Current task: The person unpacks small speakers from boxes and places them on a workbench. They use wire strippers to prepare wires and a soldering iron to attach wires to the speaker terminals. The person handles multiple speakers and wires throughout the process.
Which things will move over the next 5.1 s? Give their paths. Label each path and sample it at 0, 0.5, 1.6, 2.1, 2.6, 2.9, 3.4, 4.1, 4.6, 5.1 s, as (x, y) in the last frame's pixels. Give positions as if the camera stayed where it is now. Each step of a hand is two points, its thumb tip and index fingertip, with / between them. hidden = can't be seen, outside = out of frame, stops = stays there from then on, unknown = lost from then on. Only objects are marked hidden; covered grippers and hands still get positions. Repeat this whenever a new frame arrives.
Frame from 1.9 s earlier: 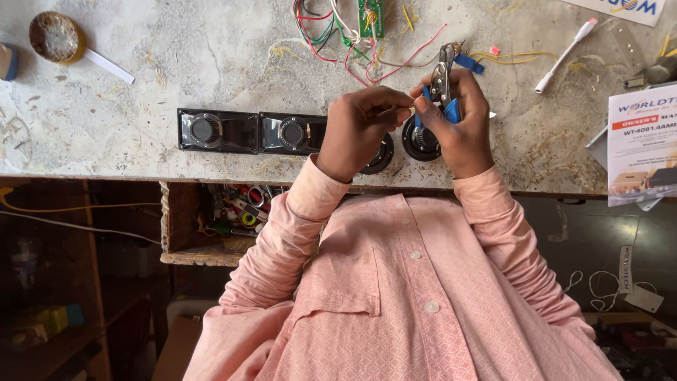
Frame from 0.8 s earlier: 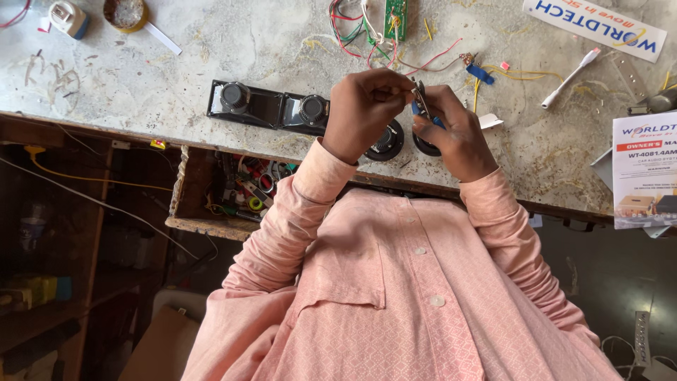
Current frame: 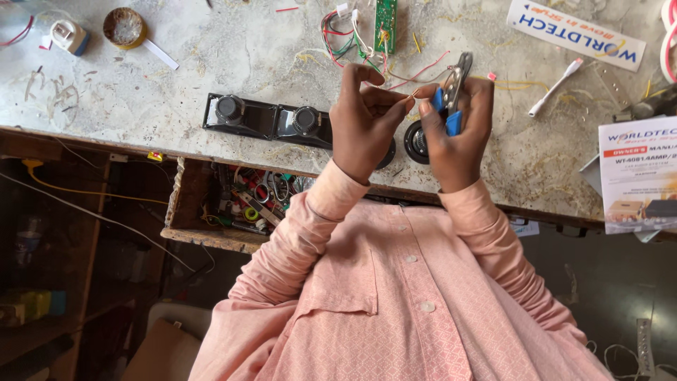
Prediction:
blue-handled wire stripper: (453, 93) (458, 89) (420, 67) (436, 90) (448, 100) (452, 113) (469, 164) (442, 147) (444, 128) (496, 126)
small orange capacitor: (410, 101) (418, 107) hidden hidden (170, 7) (225, 38) (308, 85) stops
small orange capacitor: hidden hidden (375, 120) (375, 120) (375, 120) (375, 120) (396, 122) (434, 127) (435, 115) (441, 121)
left hand: (408, 100)/(377, 81) (413, 110)/(383, 89) (181, 25)/(163, 6) unknown
right hand: (423, 103)/(448, 86) (429, 102)/(463, 77) (401, 86)/(421, 54) (416, 103)/(437, 76) (427, 104)/(449, 84) (432, 125)/(447, 109) (453, 164)/(459, 155) (431, 154)/(438, 136) (435, 137)/(437, 123) (464, 130)/(482, 121)

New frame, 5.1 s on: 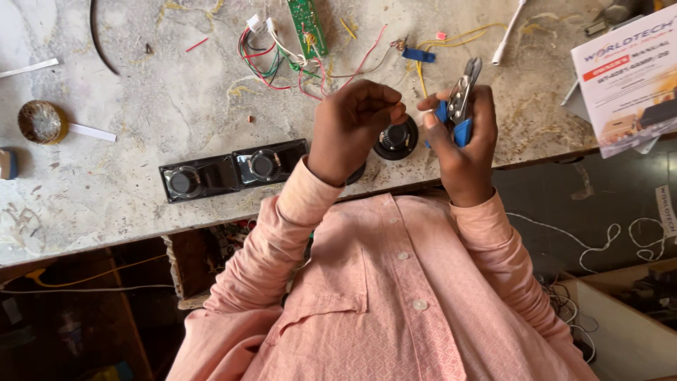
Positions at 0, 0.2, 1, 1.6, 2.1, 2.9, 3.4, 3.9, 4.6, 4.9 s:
blue-handled wire stripper: (459, 104) (446, 105) (468, 137) (431, 130) (410, 80) (431, 91) (448, 127) (452, 148) (423, 130) (408, 117)
small orange capacitor: (400, 112) (404, 120) (416, 146) (388, 172) (237, 134) (48, 86) (149, 101) (255, 116) stops
small orange capacitor: (374, 97) (374, 97) (374, 97) (374, 97) (374, 97) (374, 97) (374, 97) (386, 103) (403, 111) (390, 102)
left hand: (397, 113)/(394, 98) (407, 127)/(393, 102) (404, 144)/(374, 118) (400, 159)/(388, 137) (92, 91)/(96, 82) (51, 88)/(43, 74) (257, 112)/(245, 104) (375, 92)/(375, 83) (399, 110)/(401, 100) (386, 105)/(390, 96)
right hand: (427, 117)/(443, 102) (415, 115)/(436, 100) (430, 138)/(452, 129) (400, 149)/(421, 128) (386, 98)/(400, 70) (405, 103)/(418, 86) (425, 135)/(437, 120) (434, 149)/(441, 135) (414, 141)/(418, 111) (404, 135)/(401, 102)

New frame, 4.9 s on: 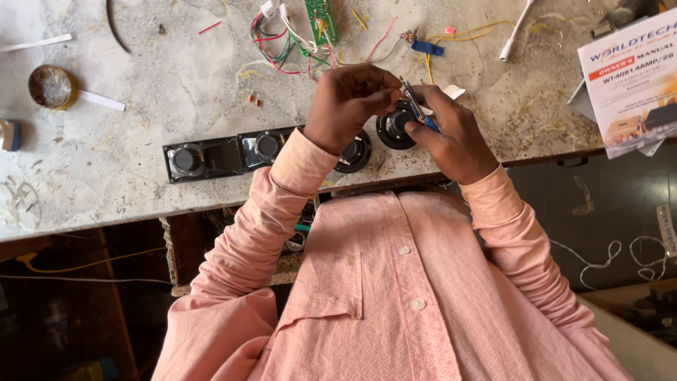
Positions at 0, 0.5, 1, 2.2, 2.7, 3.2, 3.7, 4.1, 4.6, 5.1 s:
blue-handled wire stripper: (415, 107) (438, 84) (451, 44) (431, 51) (481, 121) (472, 133) (484, 164) (508, 194) (506, 183) (474, 154)
round black speaker: (398, 127) (398, 127) (398, 127) (398, 127) (398, 127) (398, 127) (398, 127) (398, 127) (417, 150) (415, 147)
small orange capacitor: (397, 93) (390, 85) (405, 71) hidden hidden hidden hidden hidden (248, 107) (248, 107)
left hand: (393, 96)/(397, 87) (387, 81)/(389, 67) (398, 73)/(362, 38) (196, 70)/(180, 56) unknown
right hand: (410, 125)/(408, 92) (417, 95)/(425, 86) (415, 60)/(435, 43) (407, 71)/(422, 42) (455, 133)/(471, 116) (448, 135)/(467, 114) (459, 172)/(474, 155) (479, 204)/(496, 187) (482, 189)/(493, 176) (456, 164)/(462, 147)

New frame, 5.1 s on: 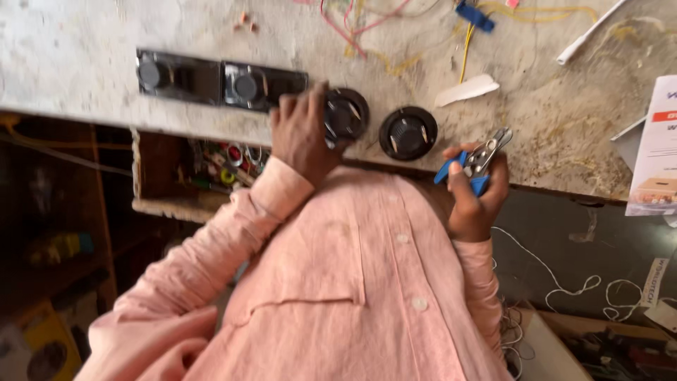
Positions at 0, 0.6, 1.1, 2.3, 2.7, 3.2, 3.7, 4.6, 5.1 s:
blue-handled wire stripper: (476, 163) (497, 190) (444, 121) (512, 111) (495, 95) (485, 106) (475, 60) (554, 78) (525, 98)
small orange capacitor: hidden hidden (361, 41) (546, 24) (510, 57) (484, 75) (459, 38) (474, 41) (474, 45)
left hand: (352, 146)/(324, 76) (339, 85)/(357, 69) (370, 39)/(368, 32) (525, 23)/(550, 4) (486, 62)/(505, 48) (469, 63)/(484, 49) (432, 33)/(461, 12) (460, 41)/(471, 15) (459, 39)/(471, 16)
right hand: (453, 167)/(467, 151) (473, 183)/(490, 169) (425, 125)/(430, 113) (486, 113)/(489, 97) (470, 112)/(488, 79) (453, 135)/(475, 87) (443, 107)/(456, 46) (493, 81)/(543, 51) (475, 100)/(513, 73)

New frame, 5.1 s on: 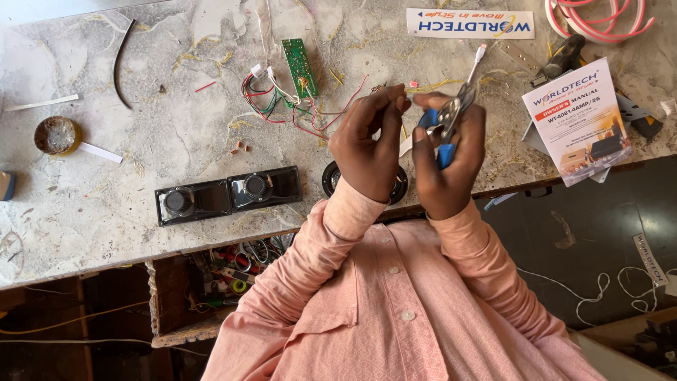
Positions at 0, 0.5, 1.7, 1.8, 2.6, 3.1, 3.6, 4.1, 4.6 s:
blue-handled wire stripper: (449, 119) (469, 102) (277, 92) (267, 91) (346, 98) (434, 120) (443, 132) (434, 137) (434, 137)
yellow soldering iron: hidden hidden hidden hidden hidden hidden hidden (260, 293) (247, 307)
small orange capacitor: (405, 101) (418, 114) (273, 126) (266, 126) hidden hidden hidden hidden hidden
left hand: (394, 102)/(396, 89) (406, 116)/(410, 104) (275, 133)/(279, 123) (266, 132)/(271, 123) unknown
right hand: (421, 131)/(434, 107) (427, 113)/(452, 99) (275, 117)/(291, 98) (265, 117)/(283, 95) (353, 112)/(370, 97) (436, 139)/(450, 126) (440, 139)/(448, 115) (455, 142)/(460, 139) (436, 230)/(431, 225)

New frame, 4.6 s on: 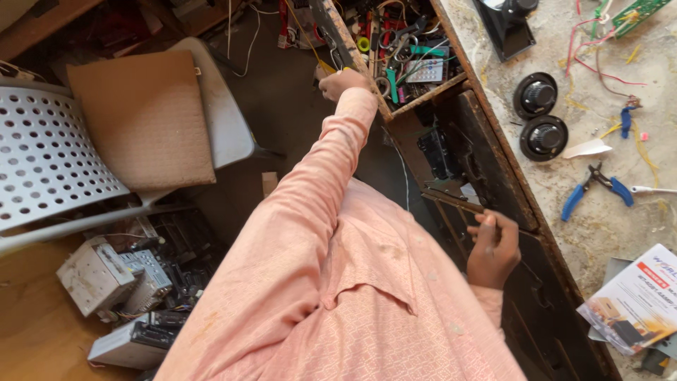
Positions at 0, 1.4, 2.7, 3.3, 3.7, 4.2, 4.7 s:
yellow soldering iron: (328, 72) (341, 90) hidden hidden (618, 97) (614, 32) (628, 69)
neon green solder spool: (363, 43) (363, 43) hidden hidden hidden (490, 5) (586, 11)
left hand: (330, 73)/(323, 78) (324, 82)/(325, 83) (356, 42)/(360, 26) (359, 44)/(356, 27) (352, 55)/(353, 42) outside/(442, 4) (525, 40)/(542, 24)
right hand: (489, 217)/(488, 213) (419, 132)/(420, 128) unknown

